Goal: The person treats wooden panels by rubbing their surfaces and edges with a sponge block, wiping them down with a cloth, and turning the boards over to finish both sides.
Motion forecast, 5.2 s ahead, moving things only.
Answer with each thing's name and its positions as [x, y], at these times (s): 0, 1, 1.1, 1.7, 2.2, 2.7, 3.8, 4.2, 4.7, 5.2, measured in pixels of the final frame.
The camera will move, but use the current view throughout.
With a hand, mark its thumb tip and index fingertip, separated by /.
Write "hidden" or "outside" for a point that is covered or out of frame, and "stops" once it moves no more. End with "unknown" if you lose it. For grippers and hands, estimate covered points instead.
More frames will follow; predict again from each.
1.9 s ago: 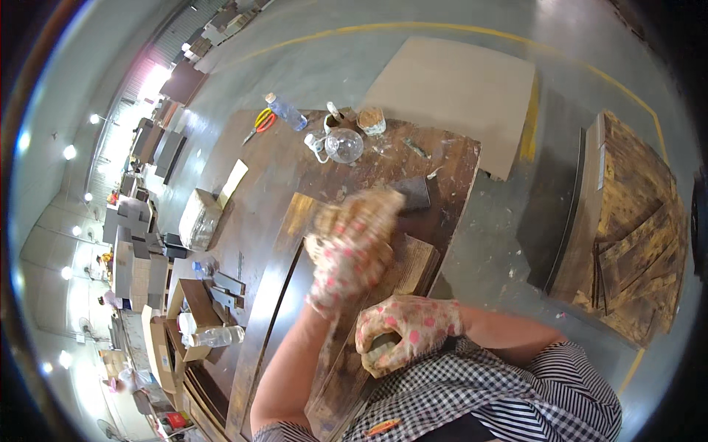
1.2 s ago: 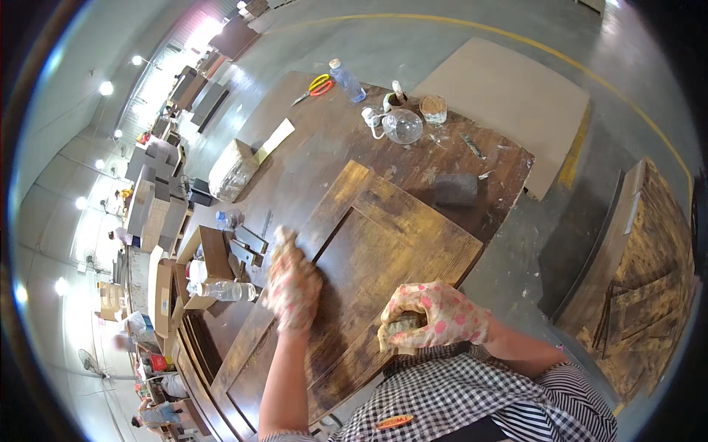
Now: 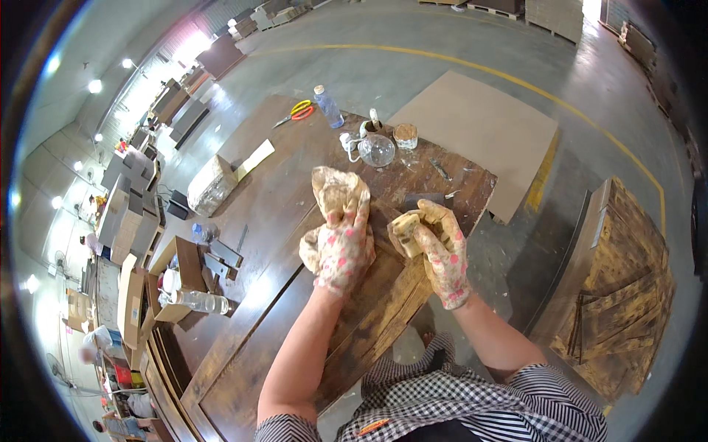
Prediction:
stained beige cloth: [334, 208] [239, 414] [255, 402] outside outside [196, 393] [198, 402] [212, 419] [216, 435] [254, 413]
worn sponge block: [407, 233] [432, 211] [394, 249] [323, 333] [210, 321] [224, 328] [226, 315] [227, 311] [225, 313] [226, 307]
rustic brown wooden door panel: [315, 315] [285, 345] [261, 371] [225, 421] [229, 409] [243, 397] [256, 387] [260, 382] [258, 387] [264, 383]
left hand: [363, 236]/[363, 203] [280, 425]/[258, 406] [291, 426]/[271, 406] outside outside/[229, 440] [201, 380]/[188, 364] [220, 402]/[201, 389] [229, 433]/[214, 419] outside/[215, 438] [288, 431]/[281, 414]
right hand: [418, 227]/[417, 205] [444, 204]/[438, 181] [407, 247]/[405, 215] [323, 329]/[317, 305] [203, 319]/[203, 299] [215, 322]/[213, 302] [216, 312]/[215, 289] [217, 308]/[216, 285] [213, 310]/[213, 287] [213, 305]/[215, 279]

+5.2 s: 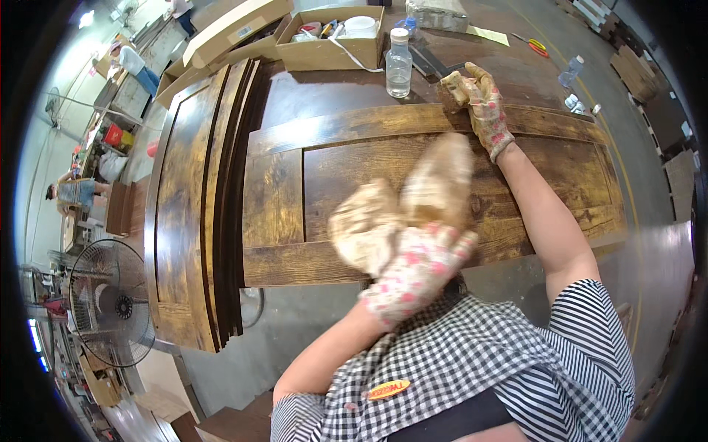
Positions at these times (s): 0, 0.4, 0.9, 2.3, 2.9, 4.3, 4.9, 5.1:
stained beige cloth: [398, 212] [227, 230] [354, 223] [425, 70] [396, 83] [404, 96] [399, 97] [408, 91]
worn sponge block: [452, 92] [463, 93] [537, 108] [640, 277] [621, 209] [621, 192] [627, 203] [632, 225]
rustic brown wooden door panel: [426, 188] [436, 193] [444, 182] [488, 162] [486, 168] [483, 183] [480, 174] [482, 171]
left hand: [432, 261]/[459, 232] [244, 255]/[237, 228] [399, 250]/[402, 210] [444, 75]/[430, 70] [445, 125]/[435, 89] [432, 101]/[423, 93] [428, 100]/[421, 93] [430, 83]/[426, 77]
right hand: [459, 78]/[464, 65] [468, 80]/[475, 67] [564, 101]/[548, 92] [652, 283]/[650, 263] [627, 213]/[629, 206] [614, 193]/[618, 182] [621, 206]/[623, 201] [625, 224]/[629, 215]

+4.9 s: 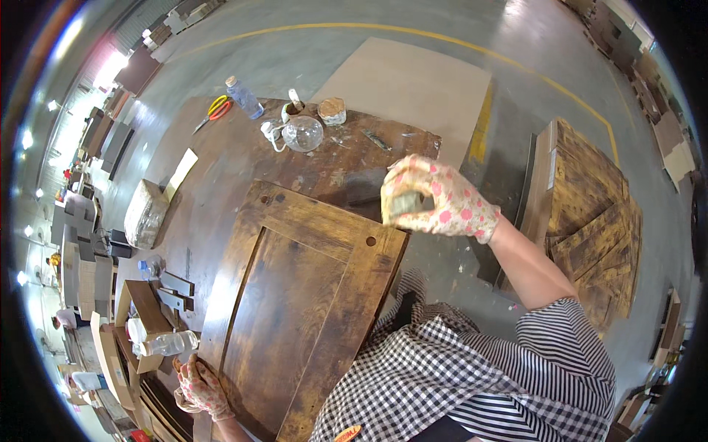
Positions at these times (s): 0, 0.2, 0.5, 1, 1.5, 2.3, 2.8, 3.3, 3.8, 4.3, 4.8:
stained beige cloth: [190, 392] [186, 390] [202, 258] [240, 200] [274, 195] [203, 436] [206, 437] [207, 433] outside outside outside
worn sponge block: [403, 203] [442, 213] [365, 311] [343, 321] [360, 321] [271, 199] [358, 255] [253, 180] [199, 325] [188, 439] outside
rustic brown wooden door panel: [285, 320] [280, 326] [286, 324] [286, 324] [286, 324] [298, 325] [306, 320] [299, 328] [260, 395] stops
left hand: [197, 364]/[192, 357] [183, 363]/[179, 354] [165, 289]/[160, 266] [281, 201]/[280, 172] [310, 208]/[304, 169] [215, 441]/[202, 438] [217, 441]/[204, 441] [216, 439]/[205, 438] outside outside outside
right hand: [395, 227]/[394, 209] [426, 233]/[423, 213] [371, 332]/[350, 311] [341, 337]/[330, 323] [364, 342]/[343, 324] [269, 213]/[258, 198] [358, 267]/[343, 257] [247, 192]/[245, 174] [198, 332]/[191, 318] outside/[183, 436] outside

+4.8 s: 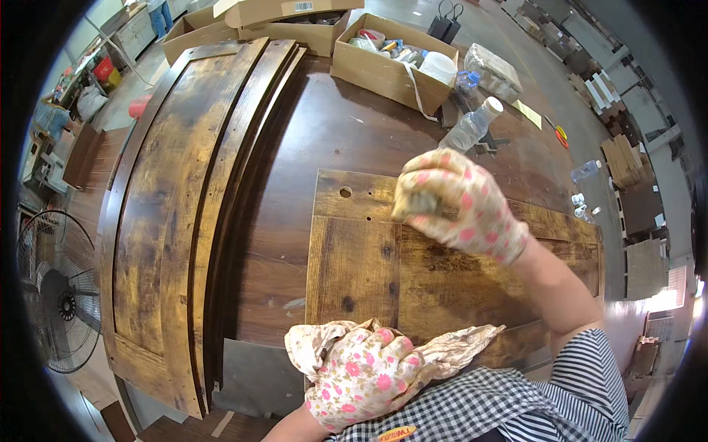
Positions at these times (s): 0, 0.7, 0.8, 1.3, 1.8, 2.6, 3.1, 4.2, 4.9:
stained beige cloth: [393, 351] [185, 357] [205, 352] [233, 349] [365, 212] [222, 351] [245, 361] [504, 347] [566, 285]
worn sponge block: [417, 202] [298, 309] [289, 388] [323, 130] [429, 188] [388, 308] [478, 330] [538, 316] [606, 280]
left hand: [418, 378]/[415, 359] [171, 404]/[154, 378] [183, 399]/[156, 385] [180, 363]/[199, 355] [363, 199]/[365, 162] [187, 370]/[178, 340] [208, 385]/[178, 338] [512, 337]/[503, 317] [549, 322]/[569, 299]
right hand: [407, 215]/[408, 187] [298, 321]/[280, 297] [311, 409]/[284, 399] [315, 138]/[308, 124] [441, 185]/[439, 154] [381, 327]/[374, 299] [459, 346]/[464, 323] [535, 327]/[538, 314] [611, 280]/[613, 274]

